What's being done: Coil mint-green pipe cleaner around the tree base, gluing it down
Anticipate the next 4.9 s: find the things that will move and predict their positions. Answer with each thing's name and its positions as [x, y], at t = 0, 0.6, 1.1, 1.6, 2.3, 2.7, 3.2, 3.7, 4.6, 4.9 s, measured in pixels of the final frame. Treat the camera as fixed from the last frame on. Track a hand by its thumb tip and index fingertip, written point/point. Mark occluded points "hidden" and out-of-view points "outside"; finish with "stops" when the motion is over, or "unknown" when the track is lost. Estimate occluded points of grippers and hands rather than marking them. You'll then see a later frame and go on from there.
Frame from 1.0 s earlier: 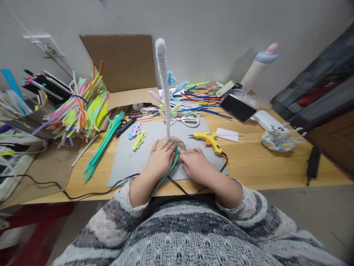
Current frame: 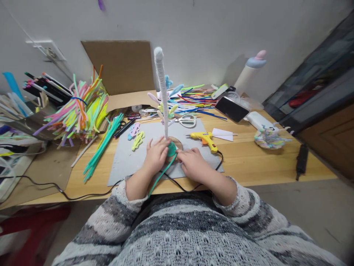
yellow hot glue gun: [206, 139] [206, 139] [206, 139] [206, 139] [206, 139] [206, 139] [206, 139] [205, 138] [217, 135] [227, 130]
left hand: [166, 148]/[171, 142] [156, 148]/[159, 141] [166, 150]/[168, 140] [167, 150]/[167, 140] [158, 148]/[161, 139] [166, 155]/[172, 151] [166, 158]/[172, 152] [151, 179]/[147, 184] [174, 159]/[177, 151] [175, 158]/[178, 150]
right hand: [184, 162]/[178, 162] [185, 150]/[177, 149] [169, 149]/[167, 138] [169, 149]/[166, 139] [175, 145]/[168, 144] [173, 151]/[166, 152] [171, 151]/[165, 150] [205, 146]/[210, 144] [212, 144]/[214, 149] [226, 138]/[216, 139]

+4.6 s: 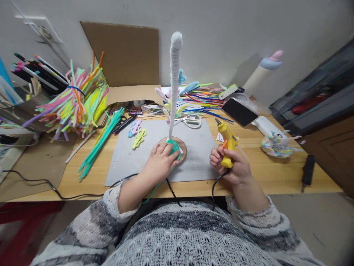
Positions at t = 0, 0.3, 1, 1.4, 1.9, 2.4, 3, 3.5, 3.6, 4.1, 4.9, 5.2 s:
mint-green pipe cleaner: [175, 149] [178, 153] [173, 151] [171, 151] [171, 150] [170, 150] [170, 150] [169, 151] [169, 151] [168, 149] [168, 146] [170, 153]
yellow hot glue gun: [227, 140] [240, 136] [214, 154] [199, 150] [196, 149] [194, 150] [193, 151] [189, 153] [187, 153] [183, 152] [178, 149] [182, 141]
left hand: [177, 161]/[181, 153] [178, 160]/[182, 151] [174, 173]/[175, 162] [173, 172]/[179, 165] [175, 174]/[178, 167] [172, 172]/[176, 167] stops
right hand: [221, 150]/[222, 155] [238, 145]/[226, 144] [207, 161]/[207, 161] [193, 155]/[192, 156] [190, 156]/[194, 155] [190, 156]/[192, 155] [188, 158]/[192, 158] [184, 159]/[188, 159] [183, 159]/[187, 159] [179, 158]/[183, 157] [173, 156]/[177, 155] [178, 145]/[186, 153]

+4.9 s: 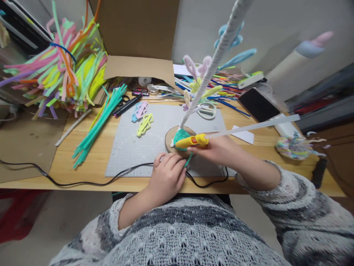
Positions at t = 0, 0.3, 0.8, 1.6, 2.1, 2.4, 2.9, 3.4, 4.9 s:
mint-green pipe cleaner: [181, 137] [183, 145] [184, 142] [185, 143] [184, 143] [184, 142] [184, 142] [184, 142] [172, 150]
yellow hot glue gun: [194, 141] [199, 133] [230, 132] [228, 134] stops
left hand: [184, 168]/[188, 162] [183, 167]/[189, 161] [178, 166]/[186, 160] [172, 159]/[181, 156] [175, 164]/[184, 160] [175, 164]/[184, 160] [172, 161]/[181, 157] [171, 162]/[181, 157] [70, 127]/[58, 114]
right hand: [188, 149]/[190, 147] [194, 137]/[201, 147] [229, 133]/[227, 137] [202, 149]/[191, 148] [201, 149]/[193, 150] [201, 149]/[191, 150] [205, 150]/[193, 148] [205, 152]/[194, 151] [199, 156]/[187, 157]

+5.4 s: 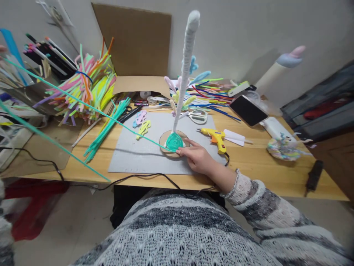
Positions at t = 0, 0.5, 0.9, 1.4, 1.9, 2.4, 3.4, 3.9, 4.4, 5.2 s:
mint-green pipe cleaner: [168, 152] [169, 152] [172, 151] [172, 147] stops
right hand: [189, 155]/[176, 155] [188, 155]/[176, 154] [189, 156]/[176, 155] [189, 155]/[177, 156] [184, 161]/[171, 158] [182, 160]/[170, 158] [175, 160]/[164, 152] [176, 161]/[165, 153] [189, 157]/[176, 151] [196, 158]/[180, 144]

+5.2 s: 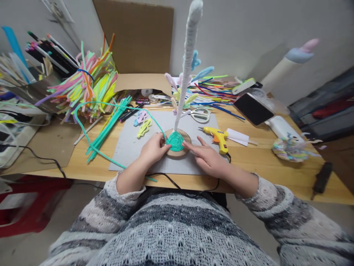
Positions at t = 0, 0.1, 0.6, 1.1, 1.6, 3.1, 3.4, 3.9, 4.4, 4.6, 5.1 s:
left hand: [170, 146]/[164, 144] [170, 145]/[164, 144] [170, 145]/[164, 144] [170, 145]/[164, 144] [170, 146]/[164, 145] [165, 142]/[165, 142] [166, 151]/[168, 145] [164, 155]/[168, 144] [162, 154]/[169, 144] [161, 156]/[170, 145] [164, 151]/[174, 145]
right hand: [197, 157]/[181, 143] [197, 161]/[180, 147] [189, 162]/[173, 152] [174, 156]/[171, 139] [174, 160]/[172, 139] [172, 156]/[166, 148] stops

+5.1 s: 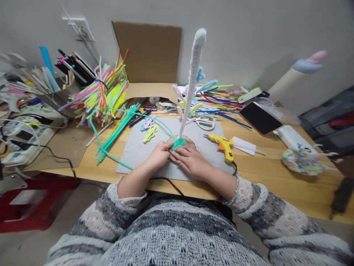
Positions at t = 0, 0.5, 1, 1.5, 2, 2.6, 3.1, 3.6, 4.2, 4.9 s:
mint-green pipe cleaner: [178, 144] [178, 143] [177, 144] [177, 144] [177, 143] [178, 148] [178, 148] [178, 149] [178, 150] [177, 152]
yellow hot glue gun: [223, 143] [223, 143] [223, 143] [223, 143] [223, 143] [223, 144] [232, 137] [218, 139] [186, 137] [182, 140]
right hand: [177, 162]/[170, 154] [177, 162]/[170, 153] [177, 161]/[170, 153] [177, 161]/[170, 154] [177, 161]/[171, 154] [225, 148]/[231, 156] [224, 147]/[228, 145] [204, 146]/[210, 144] [180, 141]/[191, 145] [180, 143]/[189, 147]

